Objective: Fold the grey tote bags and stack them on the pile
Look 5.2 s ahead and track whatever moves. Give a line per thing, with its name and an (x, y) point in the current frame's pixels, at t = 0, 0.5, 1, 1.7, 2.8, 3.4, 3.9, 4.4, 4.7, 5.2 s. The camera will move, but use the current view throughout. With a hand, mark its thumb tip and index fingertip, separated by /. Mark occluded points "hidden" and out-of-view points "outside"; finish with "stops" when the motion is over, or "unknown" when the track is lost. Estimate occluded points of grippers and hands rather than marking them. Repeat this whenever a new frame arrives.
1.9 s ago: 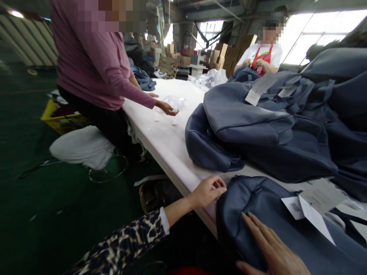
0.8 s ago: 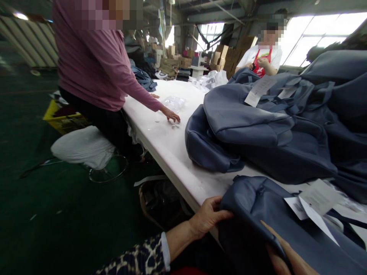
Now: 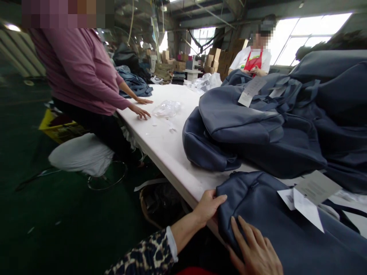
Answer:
grey tote bag: (292, 228) outside (310, 257) outside outside (309, 270) outside outside outside outside
left hand: (228, 193)/(229, 198) (231, 185)/(227, 177) (249, 218)/(255, 201) outside outside outside outside outside unknown
right hand: (235, 242)/(232, 220) (263, 254)/(252, 228) outside/(303, 261) unknown

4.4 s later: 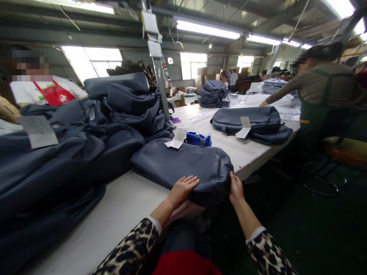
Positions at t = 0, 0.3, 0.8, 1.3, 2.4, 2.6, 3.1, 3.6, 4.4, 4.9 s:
grey tote bag: (182, 168) (185, 167) (185, 167) (185, 167) (187, 169) (187, 169) (198, 175) (186, 181) (178, 194) (180, 193)
left hand: (193, 188)/(200, 183) (217, 192)/(222, 180) (218, 188)/(222, 183) (213, 194)/(222, 185) (213, 196)/(220, 188) (214, 198)/(221, 191) (211, 229)/(215, 202) (155, 232)/(163, 202) (151, 215)/(145, 208) (153, 217)/(158, 215)
right hand: (231, 173)/(228, 173) (235, 185)/(236, 181) (228, 194)/(237, 175) (231, 194)/(229, 183) (236, 157)/(240, 167) (236, 161)/(239, 171) (234, 177)/(233, 179) (208, 213)/(210, 203) (210, 207)/(216, 201) (215, 207)/(213, 201)

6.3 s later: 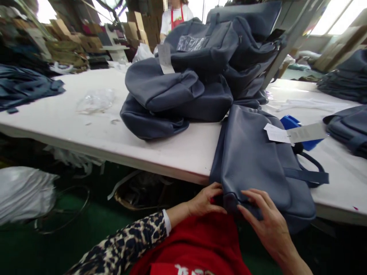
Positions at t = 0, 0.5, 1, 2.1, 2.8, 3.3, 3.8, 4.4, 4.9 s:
grey tote bag: (258, 162) (256, 162) (254, 161) (257, 164) (264, 170) (264, 168) (262, 166) (262, 164) (262, 160)
left hand: (229, 216)/(232, 194) (231, 217)/(229, 193) (229, 202)/(229, 189) (222, 176)/(232, 182) (231, 190)/(236, 195) (234, 194)/(238, 198) (236, 194)/(241, 198) (236, 194)/(241, 198) (239, 196)/(235, 203)
right hand: (240, 205)/(239, 192) (229, 174)/(232, 185) (226, 169)/(230, 181) (223, 180)/(222, 179) (268, 236)/(254, 233) unknown

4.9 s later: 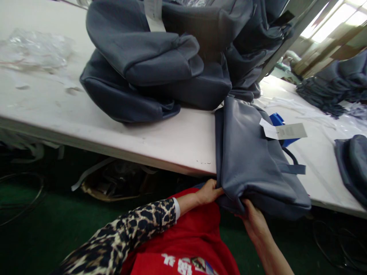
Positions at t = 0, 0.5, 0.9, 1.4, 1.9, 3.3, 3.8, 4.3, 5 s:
grey tote bag: (257, 157) (262, 165) (262, 164) (264, 163) (264, 167) (270, 167) (273, 179) (275, 178) (250, 177)
left hand: (232, 192)/(225, 196) (235, 184)/(234, 191) (236, 185)/(234, 188) (234, 175)/(236, 183) (238, 189)/(236, 181) (242, 187)/(240, 180) (268, 223)/(252, 198) (267, 242)/(268, 236) (205, 178)/(209, 174)
right hand: (239, 196)/(239, 201) (257, 229)/(256, 231) (271, 216)/(241, 213) (249, 214)/(239, 215) (247, 221)/(234, 219) (258, 223)/(254, 218) (243, 180)/(259, 165) (249, 178)/(247, 165) (251, 199)/(234, 187)

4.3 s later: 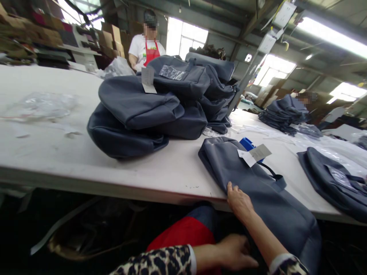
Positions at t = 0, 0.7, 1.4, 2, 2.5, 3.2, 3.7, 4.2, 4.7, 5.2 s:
grey tote bag: (255, 192) (236, 195) (215, 176) (209, 178) (213, 178) (212, 168) stops
bunch of paper hang tags: (253, 155) (253, 155) (253, 155) (253, 155) (253, 155) (205, 142) (207, 136) (204, 146) (204, 145) (203, 138)
left hand: (258, 259)/(259, 253) (195, 201)/(198, 198) (210, 188)/(213, 173) (214, 183)/(214, 173) (222, 186)/(224, 174) (217, 172)/(214, 173) (195, 145)/(191, 139) (201, 149)/(195, 146) (200, 149)/(196, 145) (208, 153)/(202, 145)
right hand: (234, 197)/(231, 184) (236, 215)/(220, 206) (241, 179)/(238, 168) (240, 180)/(242, 169) (241, 178)/(242, 169) (203, 141)/(202, 139) (210, 142)/(209, 142) (205, 153)/(201, 151) (205, 147)/(207, 153) (205, 142)/(201, 150)

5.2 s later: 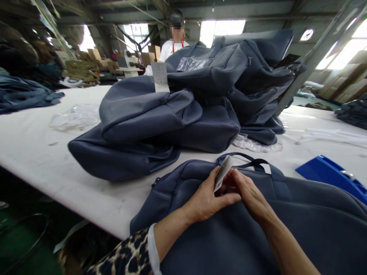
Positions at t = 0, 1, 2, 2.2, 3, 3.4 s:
bunch of paper hang tags: (224, 173) (212, 175) (241, 170) (241, 176) (223, 191) (220, 186)
left hand: (238, 195)/(227, 171) (209, 163)/(224, 176) (215, 173)/(221, 171) (218, 188)/(232, 183) (209, 197)/(219, 193) (214, 184)/(212, 177)
right hand: (231, 169)/(223, 182) (216, 187)/(214, 171) (255, 164)/(255, 168) (257, 164)/(253, 166) (229, 206)/(219, 183) (230, 197)/(222, 182)

